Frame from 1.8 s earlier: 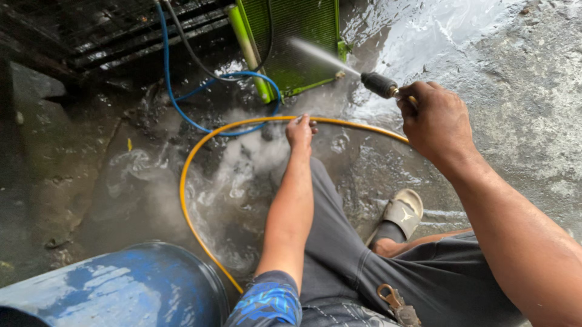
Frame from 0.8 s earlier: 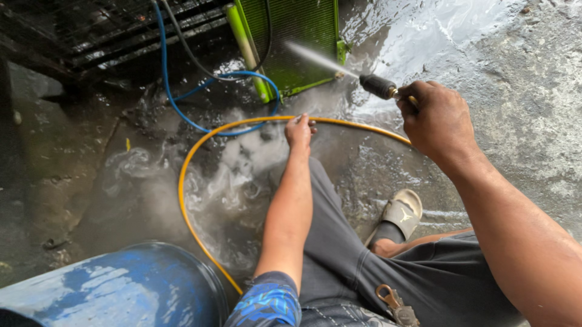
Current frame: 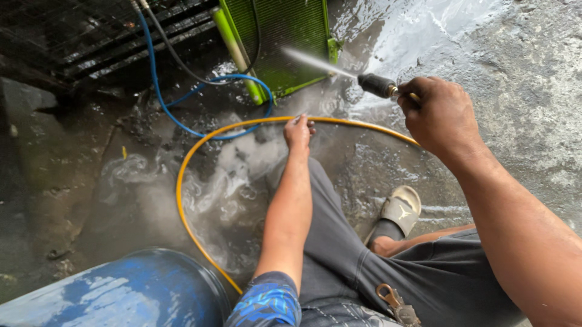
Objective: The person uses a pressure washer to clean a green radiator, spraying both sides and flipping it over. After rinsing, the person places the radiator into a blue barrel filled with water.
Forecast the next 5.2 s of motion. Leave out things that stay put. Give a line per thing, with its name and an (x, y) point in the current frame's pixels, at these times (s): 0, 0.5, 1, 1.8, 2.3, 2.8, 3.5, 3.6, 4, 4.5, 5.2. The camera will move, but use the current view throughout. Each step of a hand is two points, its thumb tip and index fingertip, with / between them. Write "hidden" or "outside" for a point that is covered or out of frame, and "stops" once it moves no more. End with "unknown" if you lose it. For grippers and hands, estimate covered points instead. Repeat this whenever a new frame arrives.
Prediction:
black pressure washer nozzle: (376, 85) (386, 86) (390, 78) (397, 78) (402, 78) (402, 92) (396, 100) (393, 101) (393, 96) (392, 96) (384, 101)
right hand: (404, 101)/(402, 95) (414, 100)/(412, 94) (417, 92)/(415, 84) (424, 94)/(425, 86) (426, 91)/(426, 84) (426, 103)/(426, 96) (420, 110)/(419, 102) (418, 111)/(416, 103) (416, 106)/(416, 99) (416, 107)/(415, 101) (408, 110)/(406, 104)

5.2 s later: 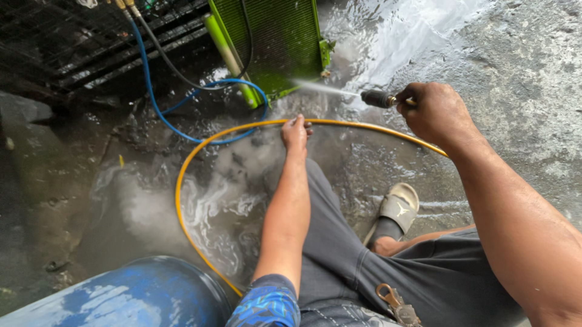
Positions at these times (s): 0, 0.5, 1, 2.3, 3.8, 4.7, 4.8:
black pressure washer nozzle: (377, 99) (373, 96) (394, 69) (394, 60) (413, 19) (377, 22) (371, 25)
yellow hose: (273, 122) (272, 122) (273, 121) (271, 121) (267, 122) (257, 123) (256, 123)
left hand: (301, 111)/(305, 115) (301, 111)/(305, 115) (304, 111)/(307, 114) (295, 111)/(300, 114) (291, 112)/(295, 115) (279, 114)/(283, 117) (278, 114)/(283, 117)
right hand: (402, 107)/(399, 102) (397, 106)/(396, 98) (420, 87)/(422, 82) (417, 74)/(418, 70) (445, 50)/(446, 44) (410, 48)/(411, 43) (404, 50)/(406, 44)

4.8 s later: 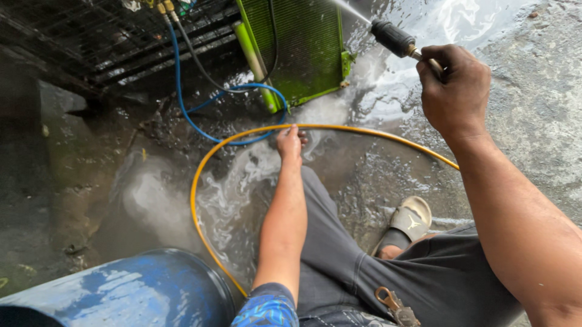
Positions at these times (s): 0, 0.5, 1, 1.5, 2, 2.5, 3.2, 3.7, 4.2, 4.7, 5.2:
black pressure washer nozzle: (393, 38) (391, 33) (367, 54) (361, 72) (391, 82) (409, 56) (416, 53) (418, 41) (400, 71) (410, 60) (418, 71)
yellow hose: (273, 127) (272, 127) (275, 127) (279, 127) (283, 127) (287, 126) (287, 126) (284, 126) (286, 126) (289, 126) (295, 125)
left hand: (295, 120)/(299, 123) (293, 121)/(297, 124) (295, 121)/(298, 125) (296, 122)/(299, 124) (300, 122)/(302, 125) (304, 122)/(307, 125) (305, 122)/(308, 126) (302, 122)/(305, 125) (304, 122)/(307, 124) (307, 123)/(310, 126) (314, 122)/(317, 126)
right hand: (425, 64)/(427, 58) (423, 62)/(425, 55) (399, 75)/(402, 66) (392, 88)/(393, 79) (417, 95)/(418, 89) (434, 72)/(439, 67) (443, 72)/(449, 68) (444, 67)/(448, 61) (424, 86)/(431, 80) (430, 77)/(437, 70) (437, 84)/(446, 78)

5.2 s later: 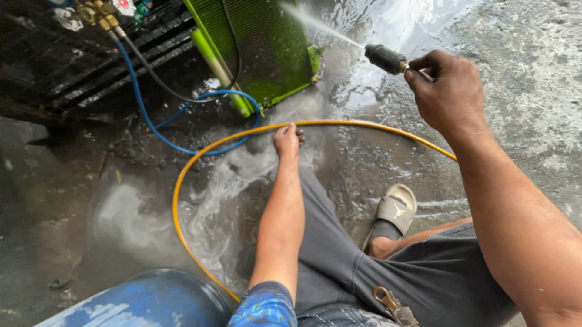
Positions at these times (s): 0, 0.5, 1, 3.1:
black pressure washer nozzle: (386, 59) (362, 128) (338, 132) (426, 119)
yellow hose: (273, 126) (264, 131) (239, 135) (312, 128)
green and gray radiator: (255, 49) (255, 49) (255, 49) (240, 33)
left hand: (293, 119)/(297, 122) (291, 119)/(296, 121) (232, 107)/(245, 89) outside
right hand: (406, 70)/(414, 64) (385, 137)/(390, 125) (358, 137)/(361, 131) (454, 135)/(459, 130)

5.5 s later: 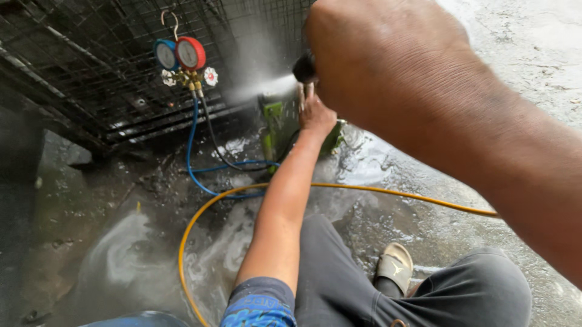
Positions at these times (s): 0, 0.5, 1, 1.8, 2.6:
black pressure washer nozzle: (305, 68) (429, 37) (415, 41) (393, 47) (431, 141)
green and gray radiator: (296, 134) (303, 124) (301, 124) (303, 126) (302, 111)
left hand: (335, 101)/(326, 83) (329, 105)/(324, 76) (326, 101)/(322, 78) (330, 104)/(326, 77) (313, 92)/(312, 61)
right hand: (338, 67)/(345, 50) (462, 36)/(469, 24) unknown

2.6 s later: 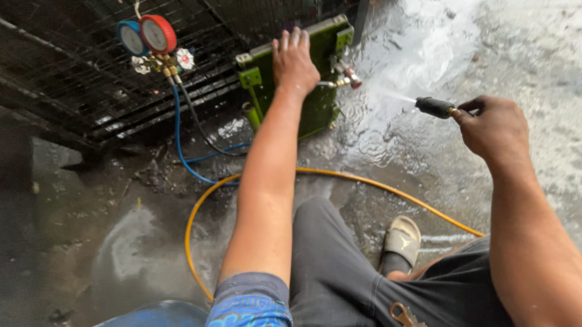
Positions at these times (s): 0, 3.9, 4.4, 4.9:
black pressure washer nozzle: (436, 107) (415, 145) (439, 134) (432, 132)
green and gray radiator: (296, 86) (283, 98) (291, 107) (280, 102)
left hand: (305, 64)/(302, 29) (305, 51)/(282, 27) (335, 67)/(308, 76) (288, 90)/(270, 102)
right hand: (452, 111)/(460, 105) (434, 152)/(435, 148) (462, 140)/(467, 136) (459, 136)/(463, 132)

